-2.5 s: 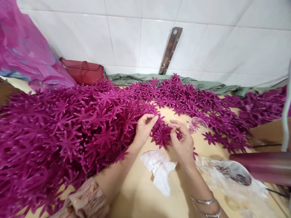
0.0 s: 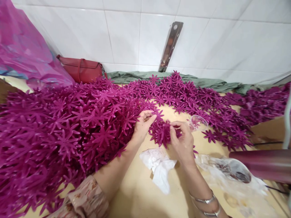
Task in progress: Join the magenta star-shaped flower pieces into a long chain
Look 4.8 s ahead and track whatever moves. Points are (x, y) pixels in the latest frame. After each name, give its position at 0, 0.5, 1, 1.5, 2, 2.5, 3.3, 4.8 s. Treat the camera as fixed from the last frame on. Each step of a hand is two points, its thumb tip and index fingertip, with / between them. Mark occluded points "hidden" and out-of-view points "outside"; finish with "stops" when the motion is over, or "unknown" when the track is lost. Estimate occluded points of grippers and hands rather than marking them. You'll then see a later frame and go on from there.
stack of magenta flower pieces: (158, 116) (167, 123) (169, 125) (164, 121) (159, 116) (158, 115) (157, 113) (166, 123)
magenta flower piece: hidden hidden hidden (173, 123) (176, 123) (176, 126) (173, 132) hidden
left hand: (157, 116)/(152, 114) (167, 124)/(161, 120) (168, 128)/(164, 122) (164, 121)/(160, 118) (158, 117)/(154, 114) (157, 115)/(152, 113) (159, 116)/(157, 109) (168, 125)/(165, 119)
right hand: (172, 127)/(171, 125) (168, 126)/(170, 124) (172, 125)/(171, 127) (176, 123)/(175, 126) (187, 119)/(176, 121) (172, 124)/(174, 129) (166, 127)/(170, 133) (173, 125)/(172, 127)

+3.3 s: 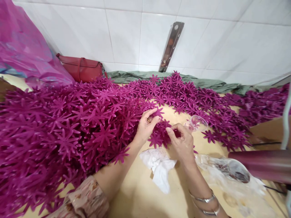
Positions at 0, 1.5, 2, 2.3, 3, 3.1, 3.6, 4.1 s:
stack of magenta flower pieces: (158, 113) (167, 123) (159, 116) (155, 113) (161, 116) (164, 118) (168, 122) (164, 119)
left hand: (159, 116)/(157, 109) (168, 125)/(165, 119) (158, 117)/(155, 111) (154, 116)/(150, 107) (162, 117)/(162, 114) (167, 124)/(166, 118) (170, 126)/(169, 126) (168, 124)/(167, 119)
right hand: (166, 127)/(170, 133) (173, 125)/(172, 127) (183, 123)/(183, 125) (191, 121)/(181, 122) (175, 124)/(178, 127) (175, 124)/(177, 128) (170, 125)/(174, 132) (184, 123)/(182, 126)

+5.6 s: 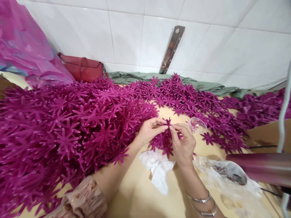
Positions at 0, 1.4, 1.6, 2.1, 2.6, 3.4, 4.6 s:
stack of magenta flower pieces: (168, 124) (158, 116) (159, 116) (164, 119) (161, 116) (159, 113) (168, 122)
left hand: (169, 128)/(166, 124) (158, 117)/(157, 114) (159, 117)/(159, 115) (169, 128)/(167, 117) (163, 125)/(163, 115) (162, 119)/(161, 112) (169, 131)/(170, 118)
right hand: (172, 128)/(171, 128) (173, 126)/(173, 127) (172, 126)/(174, 129) (169, 126)/(173, 133) (170, 126)/(175, 133) (178, 124)/(181, 137) (165, 128)/(168, 137)

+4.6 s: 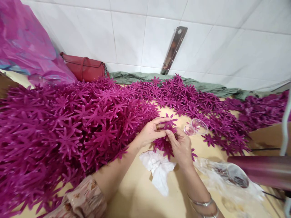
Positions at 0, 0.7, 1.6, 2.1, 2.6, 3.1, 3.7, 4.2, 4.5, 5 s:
stack of magenta flower pieces: (169, 123) (163, 116) (168, 124) (169, 124) (167, 124) (167, 125) (156, 114) (168, 124) (169, 124) (166, 124)
left hand: (170, 132)/(172, 119) (165, 126)/(165, 115) (170, 128)/(168, 119) (169, 128)/(168, 123) (169, 126)/(166, 127) (168, 125)/(165, 126) (157, 114)/(153, 116) (168, 126)/(164, 125) (170, 129)/(167, 125) (166, 122)/(163, 122)
right hand: (166, 129)/(169, 138) (184, 126)/(184, 129) (171, 127)/(173, 126) (173, 128)/(171, 127) (170, 129)/(171, 127) (180, 127)/(177, 129) (176, 126)/(178, 125) (169, 129)/(172, 127) (172, 128)/(171, 129) (179, 127)/(177, 129)

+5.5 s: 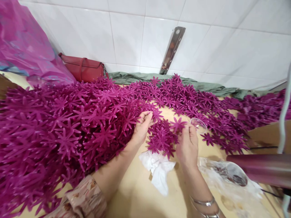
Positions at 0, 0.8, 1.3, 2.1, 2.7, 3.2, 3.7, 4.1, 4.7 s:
stack of magenta flower pieces: (155, 113) (161, 118) (167, 125) (159, 120) (155, 115) (167, 122) (163, 120) (168, 123) (168, 124)
magenta flower piece: hidden hidden hidden (182, 125) (178, 125) (176, 128) hidden hidden hidden
left hand: (154, 112)/(150, 114) (160, 118)/(156, 118) (170, 127)/(164, 127) (160, 117)/(155, 121) (157, 116)/(154, 113) (171, 129)/(169, 125) (164, 121)/(162, 121) (167, 125)/(165, 119) (169, 127)/(168, 126)

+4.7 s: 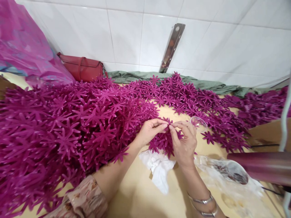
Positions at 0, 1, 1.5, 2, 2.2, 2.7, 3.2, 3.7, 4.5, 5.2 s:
stack of magenta flower pieces: (168, 123) (168, 125) (160, 117) (168, 123) (168, 122) (167, 122) (167, 125) (160, 118) (154, 114) (156, 115)
magenta flower piece: hidden (175, 127) (183, 126) hidden hidden hidden hidden hidden hidden hidden
magenta flower piece: hidden hidden hidden hidden hidden hidden (177, 126) (184, 127) (173, 126) (174, 127)
left hand: (169, 126)/(168, 125) (169, 124)/(167, 125) (160, 116)/(156, 118) (168, 124)/(167, 123) (169, 127)/(167, 124) (170, 126)/(166, 127) (169, 124)/(165, 125) (159, 116)/(155, 118) (154, 112)/(150, 115) (156, 114)/(152, 116)
right hand: (172, 126)/(171, 126) (181, 124)/(178, 128) (188, 124)/(187, 128) (170, 127)/(172, 125) (171, 127)/(170, 127) (171, 127)/(170, 128) (182, 124)/(180, 127) (187, 124)/(188, 126) (170, 126)/(176, 122) (175, 125)/(176, 128)

